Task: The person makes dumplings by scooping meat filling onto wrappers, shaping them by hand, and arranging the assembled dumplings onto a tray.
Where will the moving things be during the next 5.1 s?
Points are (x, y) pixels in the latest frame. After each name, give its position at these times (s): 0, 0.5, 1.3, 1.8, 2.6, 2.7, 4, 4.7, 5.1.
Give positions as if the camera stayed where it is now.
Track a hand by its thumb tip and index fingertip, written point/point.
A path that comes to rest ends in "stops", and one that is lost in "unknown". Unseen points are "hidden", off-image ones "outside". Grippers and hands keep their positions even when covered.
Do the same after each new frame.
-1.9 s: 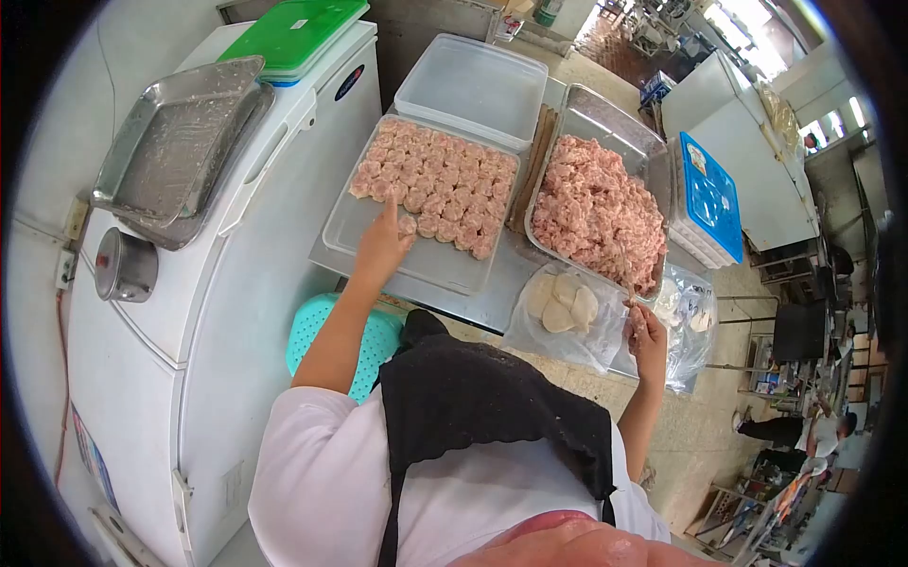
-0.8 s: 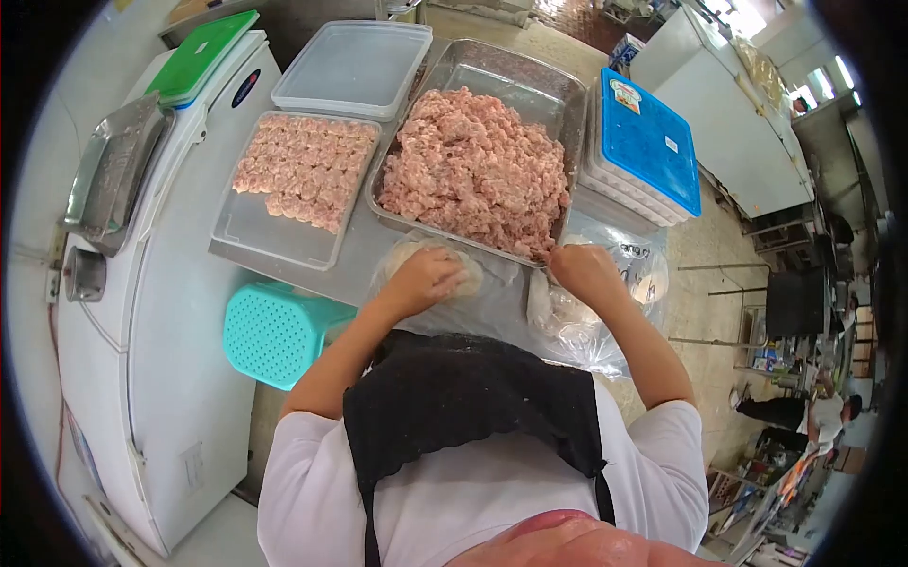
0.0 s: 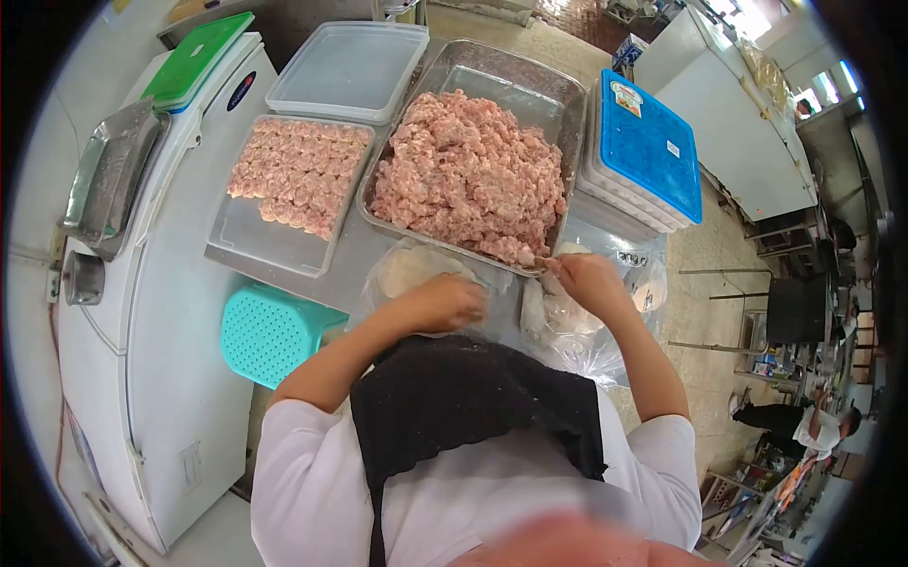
flat filling spatula: (543, 262) (536, 263) (493, 199) (555, 200) (533, 201) (551, 203) (313, 221) (443, 237) (457, 228)
round dumpling wrapper: (474, 301) (448, 282) (439, 157) (461, 153) (467, 185) (472, 188) (272, 205) (250, 218) (254, 214)
left hand: (468, 316)/(478, 313) (444, 278)/(457, 272) (386, 117)/(444, 117) (468, 153)/(472, 117) (491, 211)/(478, 170) (499, 216)/(492, 168) (284, 232)/(292, 196) (255, 225)/(238, 190) (259, 216)/(242, 177)
right hand: (554, 262)/(562, 274) (544, 266)/(554, 274) (511, 230)/(519, 216) (569, 210)/(567, 202) (570, 221)/(572, 210) (582, 221)/(583, 208) (339, 254)/(357, 233) (446, 271)/(454, 263) (464, 252)/(468, 249)

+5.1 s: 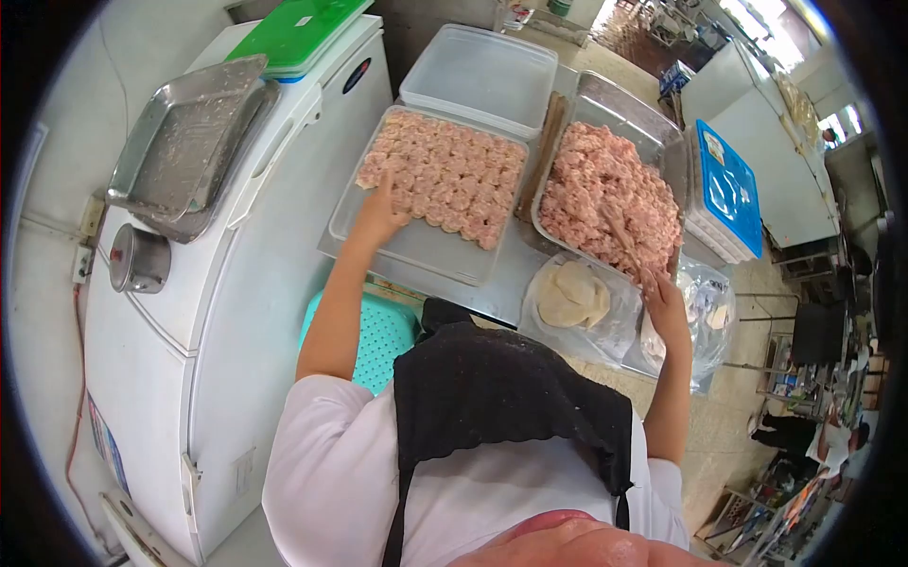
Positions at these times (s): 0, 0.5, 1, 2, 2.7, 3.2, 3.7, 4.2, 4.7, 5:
flat filling spatula: (634, 255) (670, 252) (672, 292) (671, 290) (658, 227) (673, 233) (700, 245) (687, 230) (687, 249) (689, 241)
round dumpling wrapper: hidden hidden (640, 316) (647, 300) (654, 200) (655, 194) (695, 226) (649, 217) (692, 237) (656, 232)
left hand: (407, 214)/(389, 168) (628, 306)/(644, 274) (626, 312)/(627, 304) (638, 300)/(636, 300) (611, 165)/(639, 170) (613, 153)/(639, 170) (681, 242)/(693, 200) (649, 233)/(635, 215) (680, 255)/(671, 221) (651, 246)/(636, 224)
right hand: (644, 275)/(638, 273) (691, 259)/(699, 261) (686, 305)/(686, 308) (684, 295)/(688, 302) (664, 249)/(664, 238) (691, 261)/(691, 242) (720, 266)/(711, 258) (703, 248)/(701, 234) (706, 268)/(697, 257) (704, 262)/(701, 249)

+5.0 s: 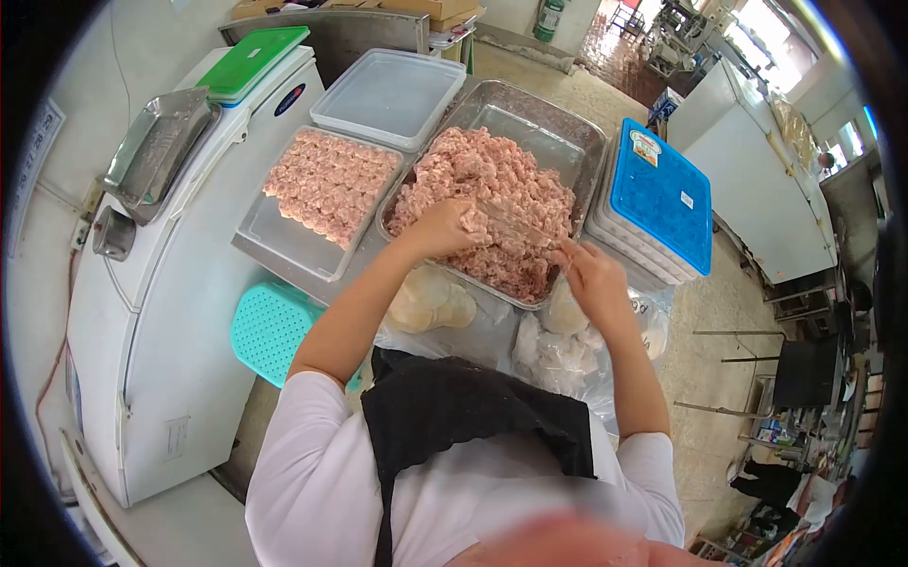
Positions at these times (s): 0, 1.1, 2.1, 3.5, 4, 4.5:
flat filling spatula: (532, 234) (507, 269) (416, 233) (457, 235) (522, 284) (497, 277)
round dumpling wrapper: (475, 223) (422, 200) (331, 186) (277, 206) stops
round dumpling wrapper: hidden hidden hidden hidden (422, 302) (446, 299)
left hand: (489, 244)/(477, 221) (418, 236)/(436, 195) (331, 217)/(346, 179) (389, 232)/(406, 209) (429, 302)/(429, 294) (457, 294)/(452, 293)
right hand: (555, 260)/(557, 245) (528, 287)/(537, 282) (422, 261)/(437, 247) (472, 255)/(485, 250) (529, 287)/(547, 300) (504, 280)/(517, 292)

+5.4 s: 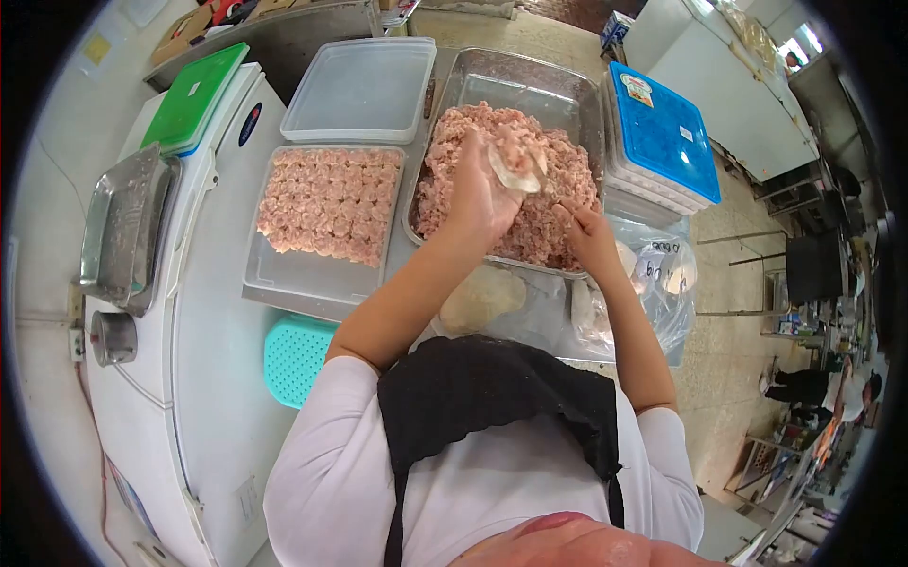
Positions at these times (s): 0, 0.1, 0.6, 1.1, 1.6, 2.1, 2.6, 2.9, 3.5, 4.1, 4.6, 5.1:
flat filling spatula: (555, 197) (541, 191) (528, 191) (583, 217) (561, 206) (579, 225) (593, 220) (583, 237) (526, 248) (522, 273) (482, 279) (465, 287)
round dumpling wrapper: (515, 166) (487, 159) (491, 163) (535, 189) (519, 191) (546, 215) (534, 209) (545, 231) (467, 234) (256, 253) (262, 246) (270, 244)
left hand: (476, 134)/(513, 138) (449, 125)/(495, 133) (461, 121)/(497, 131) (553, 217)/(560, 161) (542, 207)/(525, 182) (568, 230)/(569, 188) (563, 234)/(551, 188) (567, 257)/(562, 222) (485, 262)/(486, 216) (256, 259)/(239, 235) (256, 257)/(249, 236) (276, 247)/(257, 224)
right hand: (560, 212)/(558, 202) (569, 217)/(569, 206) (572, 230)/(571, 212) (611, 237)/(602, 235) (596, 232)/(592, 210) (612, 246)/(601, 232) (626, 228)/(620, 212) (620, 259)/(613, 239) (570, 274)/(569, 253) (530, 314)/(522, 301) (486, 316)/(482, 301) (469, 323)/(468, 310)

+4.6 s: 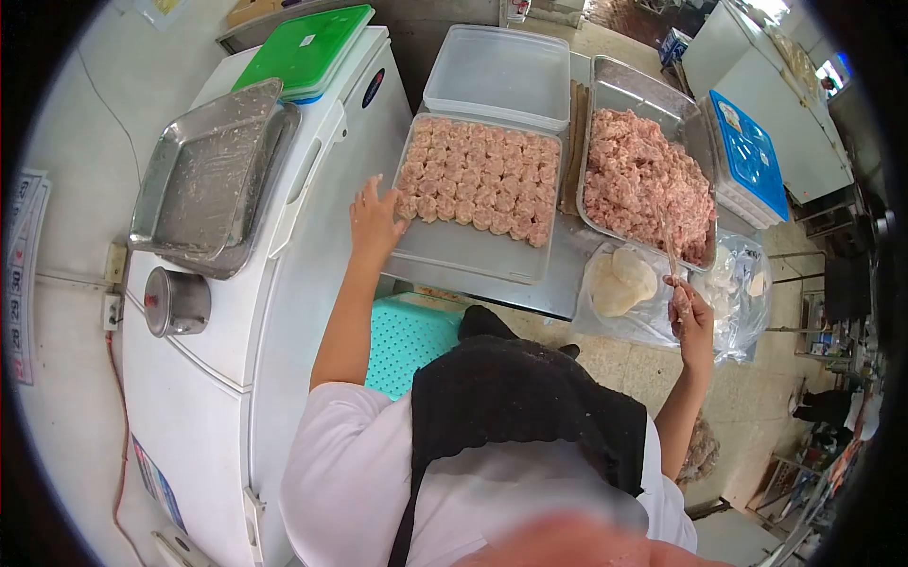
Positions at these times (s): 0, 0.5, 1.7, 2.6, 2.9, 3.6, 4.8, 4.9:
flat filling spatula: (672, 259) (664, 264) (665, 244) (645, 253) (642, 242) (657, 245) (715, 217) (698, 235)
left hand: (399, 222)/(396, 197) (423, 215)/(408, 186) (427, 214)/(429, 189) (450, 232)/(453, 209) (462, 229)/(465, 205) (497, 238)/(501, 212) (645, 280)/(646, 270) (641, 281)/(639, 274)
right hand: (679, 289)/(667, 279) (672, 294)/(660, 285) (678, 286)/(670, 273) (657, 300)/(651, 285) (656, 293)/(651, 279) (671, 293)/(665, 280) (740, 225)/(739, 229) (720, 230)/(723, 234)

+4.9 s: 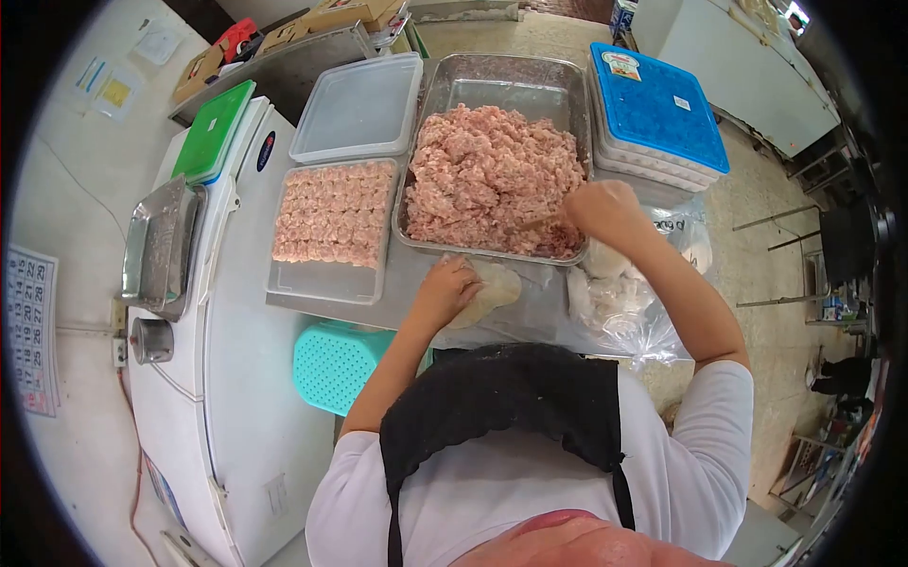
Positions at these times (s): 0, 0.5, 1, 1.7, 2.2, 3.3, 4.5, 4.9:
flat filling spatula: (542, 223) (560, 237) (549, 250) (548, 248) (569, 223) (564, 241) (530, 213) (508, 200)
round dumpling wrapper: (472, 293) (470, 293) (465, 284) (500, 291) (536, 275) (474, 285) (486, 199) (461, 183)
left hand: (476, 289)/(475, 281) (473, 286)/(473, 275) (454, 280)/(452, 270) (503, 301)/(511, 296) (533, 278)/(535, 266) (469, 305)/(467, 279) (432, 176)/(478, 160) (411, 165)/(446, 147)
right hand: (575, 210)/(585, 212) (574, 231)/(577, 233) (560, 254)/(576, 259) (562, 249)/(576, 254) (575, 227)/(588, 228) (578, 240)/(592, 244) (538, 223)/(536, 217) (541, 228)/(542, 214)

